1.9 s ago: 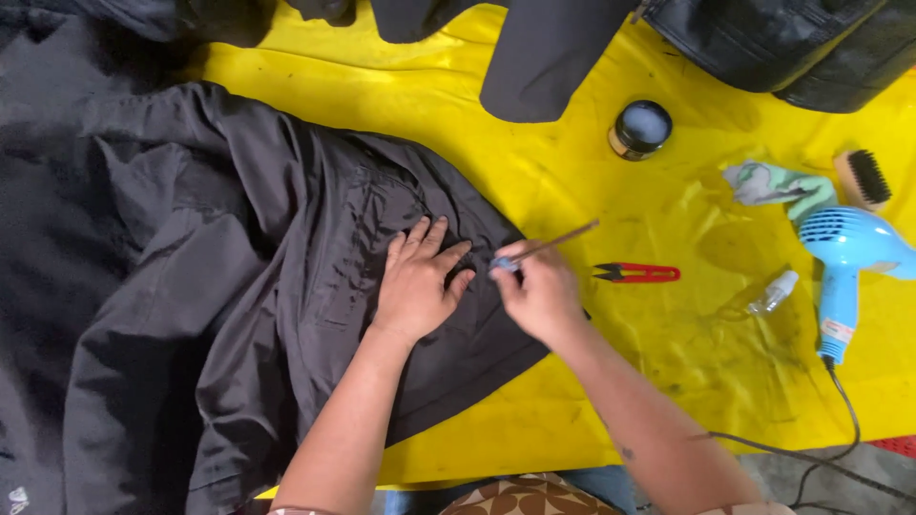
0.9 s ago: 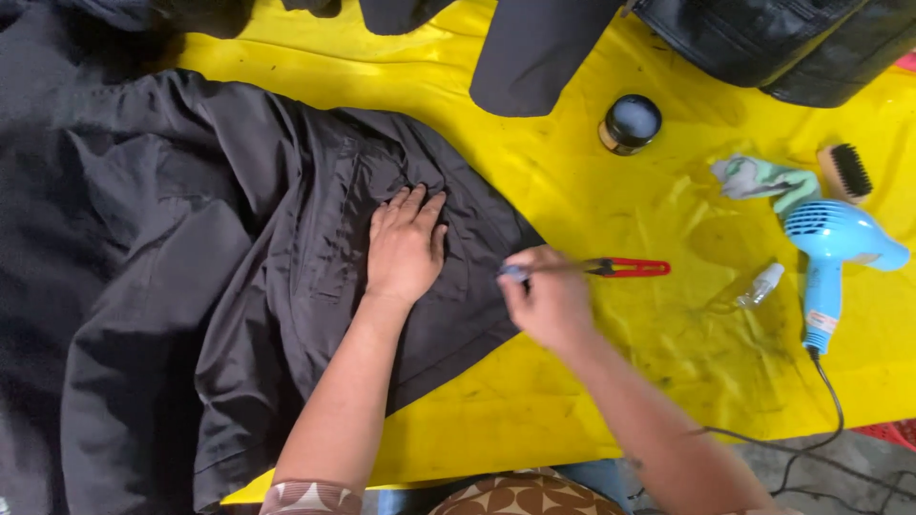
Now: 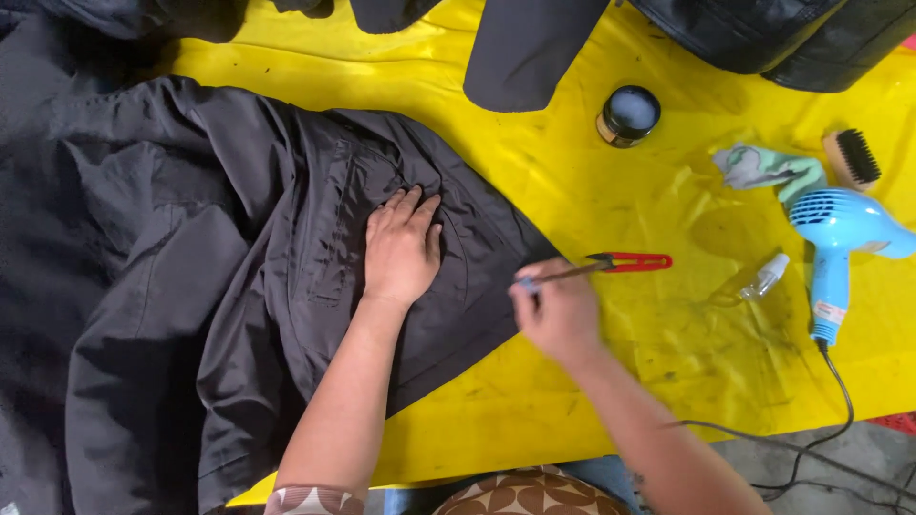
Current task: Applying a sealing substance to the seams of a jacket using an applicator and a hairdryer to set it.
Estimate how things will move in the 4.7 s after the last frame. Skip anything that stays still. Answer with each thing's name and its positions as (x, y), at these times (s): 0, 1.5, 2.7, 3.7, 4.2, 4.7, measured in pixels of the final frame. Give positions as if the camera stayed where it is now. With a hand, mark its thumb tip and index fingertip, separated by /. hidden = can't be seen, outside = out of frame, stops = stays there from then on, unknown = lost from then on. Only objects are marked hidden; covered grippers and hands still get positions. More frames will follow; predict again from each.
thin-handled applicator with blue tip: (552, 276) (531, 263) (511, 250) (538, 333) (520, 316) (524, 321)
dark gray fabric jacket: (232, 278) (232, 278) (237, 285) (221, 284) (215, 292) (215, 292)
left hand: (440, 227)/(436, 200) (455, 250)/(463, 218) (491, 295)/(480, 242) (465, 278)/(450, 236) (462, 269)/(448, 232) (450, 274)/(456, 257)
right hand: (517, 291)/(520, 279) (505, 269)/(512, 261) (490, 257)/(494, 246) (497, 344)/(500, 334) (494, 321)/(497, 313) (483, 332)/(485, 321)

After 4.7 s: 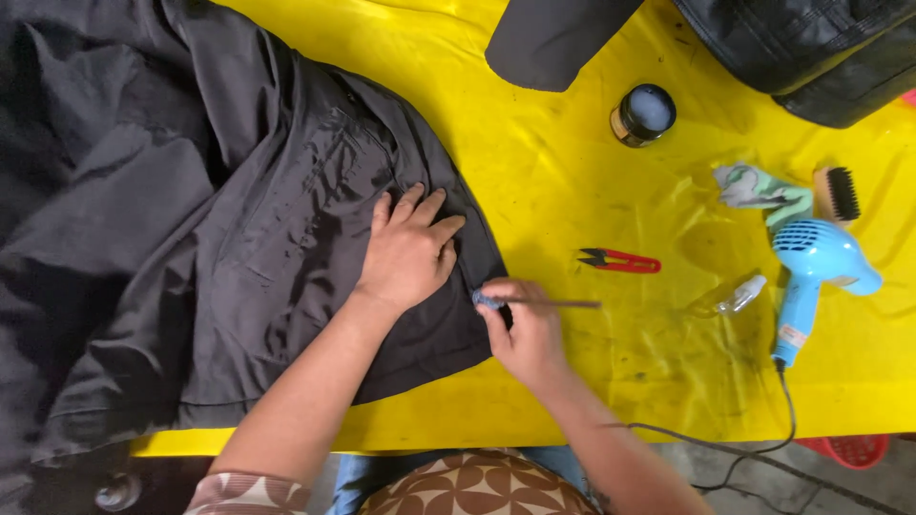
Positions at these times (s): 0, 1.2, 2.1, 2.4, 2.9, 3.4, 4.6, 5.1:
thin-handled applicator with blue tip: (521, 300) (509, 238) (503, 180) (532, 297) (500, 250) (500, 235) (476, 275) (451, 213)
left hand: (450, 243)/(459, 226) (468, 259)/(463, 217) (467, 264)/(459, 210) (466, 263)/(459, 209) (469, 264)/(460, 211) (470, 262)/(460, 211) (422, 223)/(434, 194) (422, 225)/(435, 199)
right hand: (478, 306)/(481, 296) (479, 244)/(484, 236) (465, 202)/(475, 189) (493, 300)/(499, 288) (478, 252)/(486, 246) (473, 244)/(483, 239) (448, 281)/(453, 268) (438, 227)/(443, 215)

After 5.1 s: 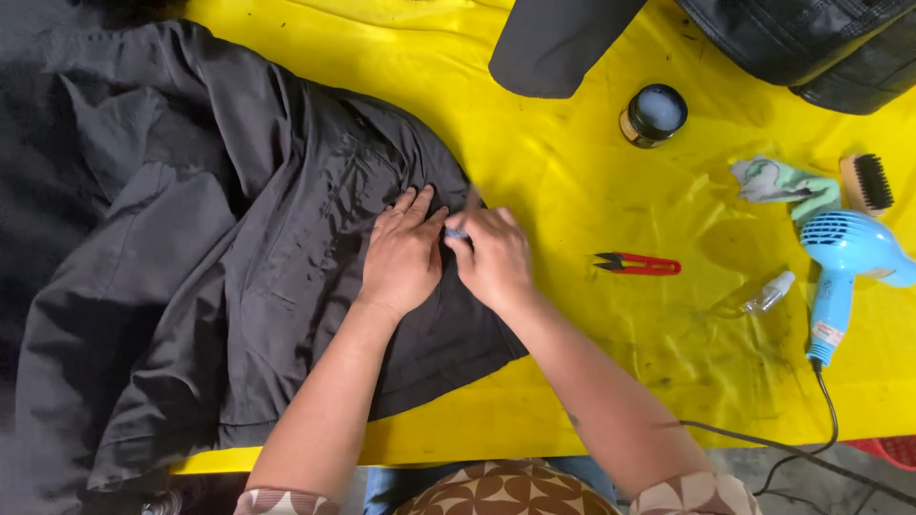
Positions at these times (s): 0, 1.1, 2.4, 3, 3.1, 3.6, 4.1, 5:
thin-handled applicator with blue tip: (461, 223) (490, 312) (457, 234) (510, 298) (509, 300) (449, 253) (483, 290) (469, 271)
left hand: (434, 237)/(446, 210) (447, 244)/(454, 217) (411, 198)/(414, 169) (420, 259)/(413, 225) (419, 263)/(416, 227) (439, 308)/(430, 231) (446, 296)/(429, 226) (444, 293)/(432, 231)
right hand: (450, 238)/(454, 226) (474, 319)/(477, 307) (437, 245)/(443, 234) (470, 317)/(471, 299) (471, 317)/(472, 301) (438, 271)/(440, 257) (469, 296)/(468, 284) (460, 277)/(465, 265)

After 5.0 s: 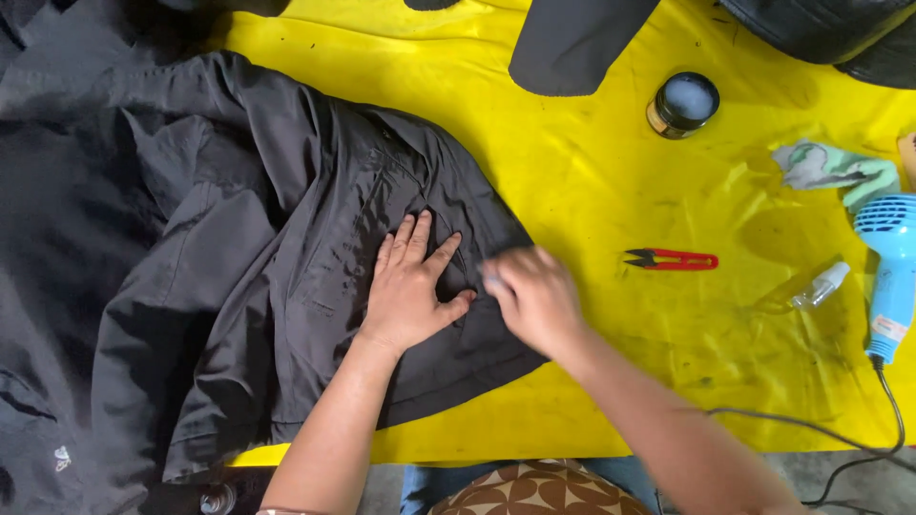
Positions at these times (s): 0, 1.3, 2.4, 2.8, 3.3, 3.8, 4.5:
thin-handled applicator with blue tip: (494, 279) (519, 314) (478, 296) (477, 240) (479, 286) (504, 342) (524, 330)
left hand: (471, 300)/(457, 240) (468, 298)/(455, 241) (449, 277)/(448, 234) stops
right hand: (486, 285)/(490, 272) (506, 321)/(508, 306) (466, 301)/(466, 287) (451, 252)/(456, 233) (462, 293)/(467, 278) (492, 348)/(490, 332) (503, 337)/(501, 324)

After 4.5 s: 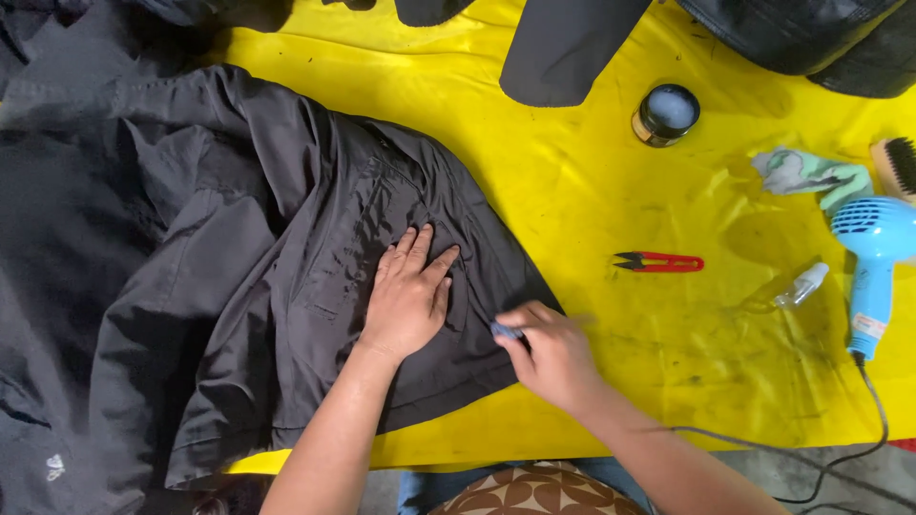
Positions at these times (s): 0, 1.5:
thin-handled applicator with blue tip: (521, 329) (488, 348)
right hand: (500, 336)/(498, 324) (454, 362)/(462, 348)

